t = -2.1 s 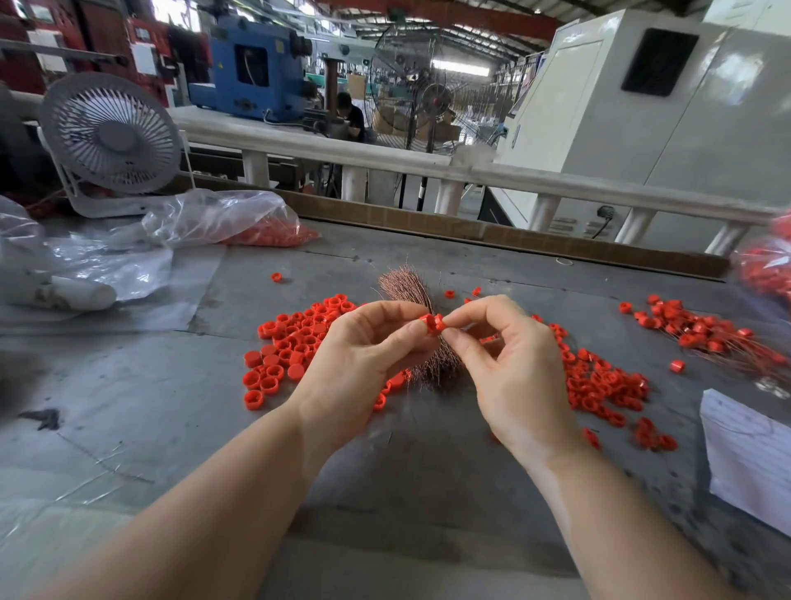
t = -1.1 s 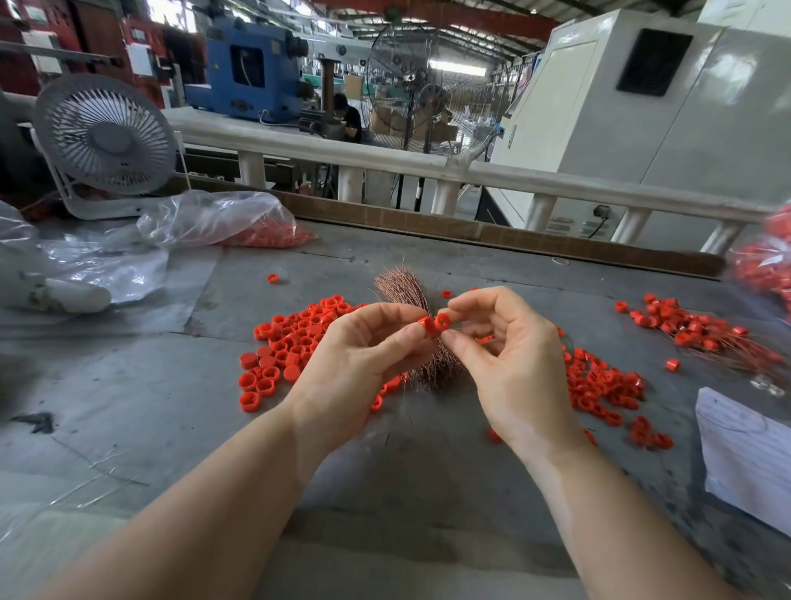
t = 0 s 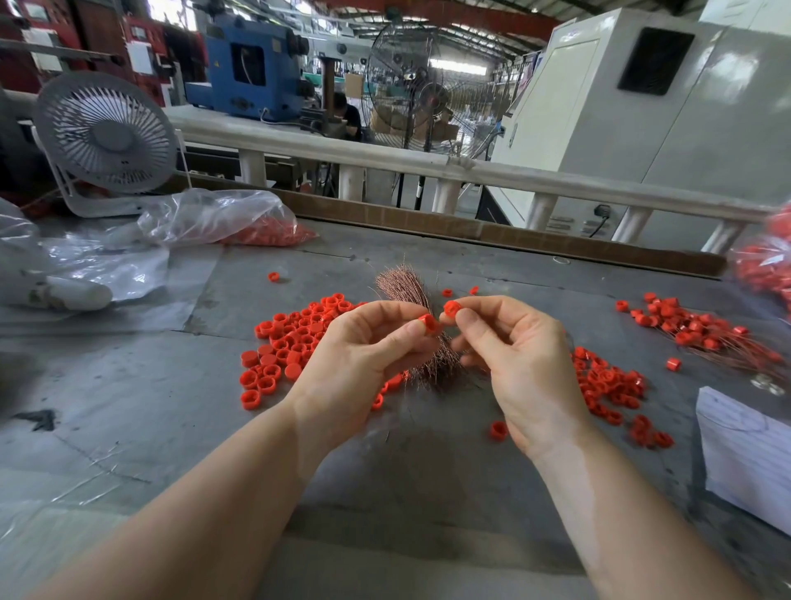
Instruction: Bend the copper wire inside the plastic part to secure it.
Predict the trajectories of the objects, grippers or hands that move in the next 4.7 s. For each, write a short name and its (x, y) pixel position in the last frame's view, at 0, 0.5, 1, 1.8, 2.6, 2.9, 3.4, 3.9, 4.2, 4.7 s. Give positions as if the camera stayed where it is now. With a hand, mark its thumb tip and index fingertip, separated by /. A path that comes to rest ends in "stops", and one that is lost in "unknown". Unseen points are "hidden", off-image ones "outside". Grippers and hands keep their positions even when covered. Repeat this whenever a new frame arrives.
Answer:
small red plastic insert: (451, 308) (446, 314) (435, 321) stops
right hand: (453, 311)/(446, 308) (443, 318)/(445, 318) (437, 325)/(433, 321) (435, 328)/(430, 325) (432, 329)/(428, 324) (434, 329)/(430, 323) (434, 329)/(429, 323) (435, 322)/(434, 321) (433, 327)/(429, 320) (429, 332)/(427, 326)

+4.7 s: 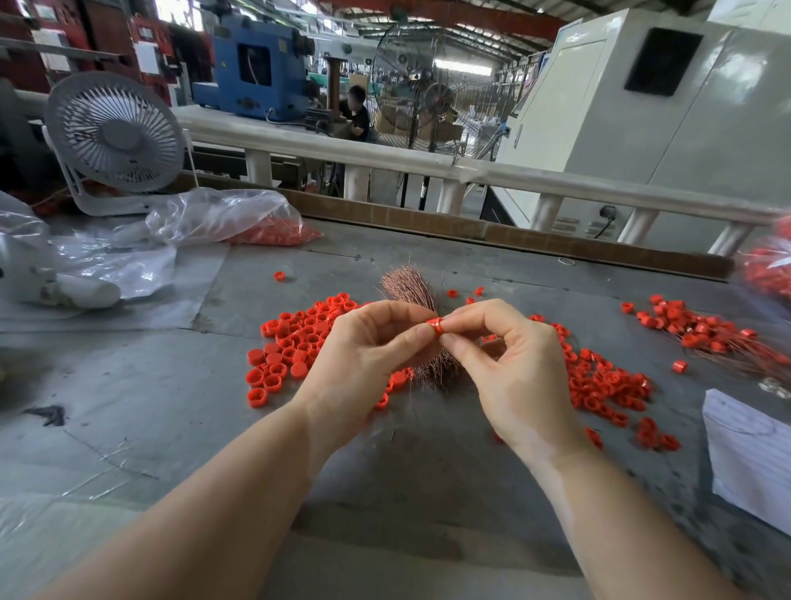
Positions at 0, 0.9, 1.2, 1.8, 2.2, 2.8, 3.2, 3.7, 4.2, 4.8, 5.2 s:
right hand: (436, 334)/(435, 329) (439, 334)/(434, 331) (440, 336)/(435, 334) (441, 334)/(437, 332) (440, 334)/(436, 331) (442, 334)/(437, 333) (442, 336)/(433, 333) (442, 330)/(437, 328) (443, 329)/(442, 329) (442, 332)/(431, 332) (441, 330)/(431, 310)

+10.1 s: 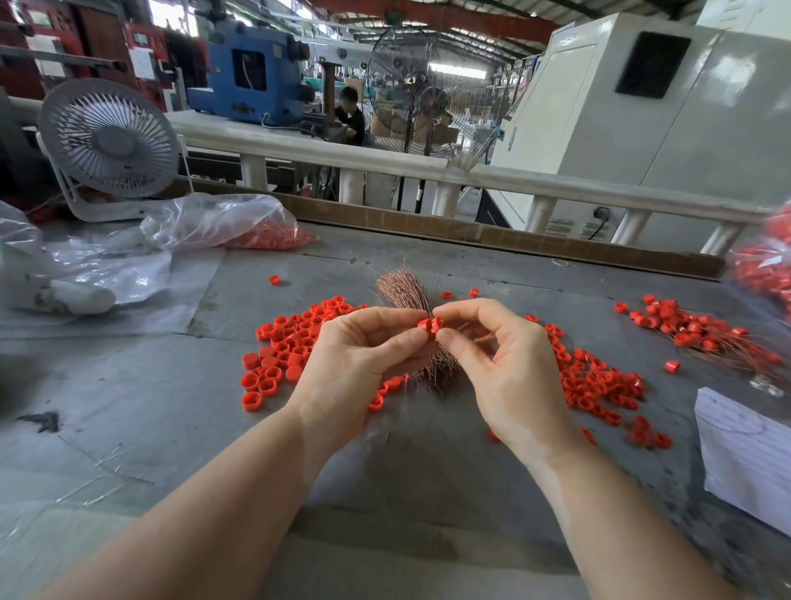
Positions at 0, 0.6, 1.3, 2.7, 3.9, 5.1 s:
small red plastic insert: (435, 325) (432, 327) (433, 326) (434, 326) (437, 324) (448, 316)
right hand: (433, 330)/(428, 314) (433, 332)/(426, 325) (435, 332)/(430, 327) (437, 331)/(430, 324) (438, 327)/(434, 323) (447, 317)/(445, 318)

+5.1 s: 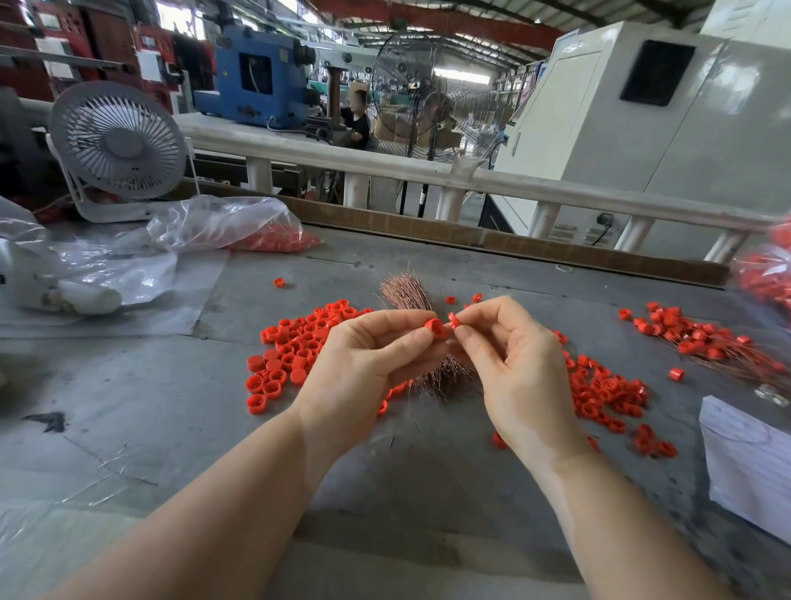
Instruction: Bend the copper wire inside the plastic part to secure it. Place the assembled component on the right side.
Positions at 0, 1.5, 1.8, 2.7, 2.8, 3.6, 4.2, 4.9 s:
small red plastic insert: (454, 320) (474, 303) (474, 301) (450, 319) (450, 319) (451, 313) (442, 319) (441, 323)
right hand: (453, 322)/(451, 323) (472, 308)/(472, 307) (476, 306)/(472, 305) (446, 323)/(448, 322) (444, 326)/(446, 328) (454, 316)/(453, 314) (443, 326)/(442, 322) (443, 332)/(437, 327)

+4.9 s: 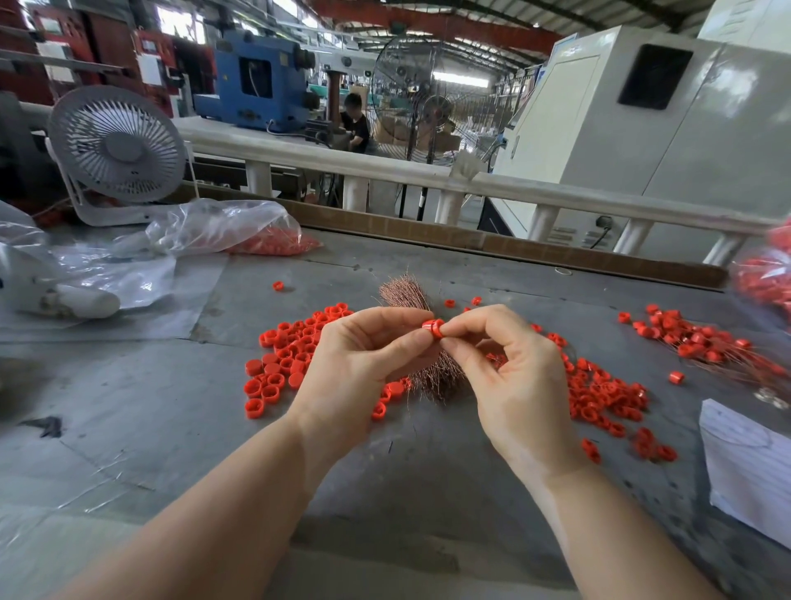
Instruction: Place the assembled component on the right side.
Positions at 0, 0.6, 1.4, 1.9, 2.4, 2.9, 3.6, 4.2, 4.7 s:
red plastic cap: (430, 327) (429, 331) (430, 331) (430, 332) (434, 330) (432, 335) (428, 334) (417, 337) (412, 329)
left hand: (430, 340)/(437, 319) (429, 341)/(434, 323) (429, 341)/(437, 324) (430, 343)/(438, 326) (433, 344)/(442, 322) (431, 348)/(441, 329) (426, 344)/(432, 329) (432, 351)/(428, 337) (420, 336)/(431, 329)
right hand: (441, 336)/(435, 332) (441, 338)/(433, 336) (440, 335)/(434, 335) (441, 336)/(435, 337) (443, 335)/(438, 332) (440, 341)/(432, 339) (441, 338)/(430, 338) (451, 341)/(414, 338) (468, 334)/(448, 331)

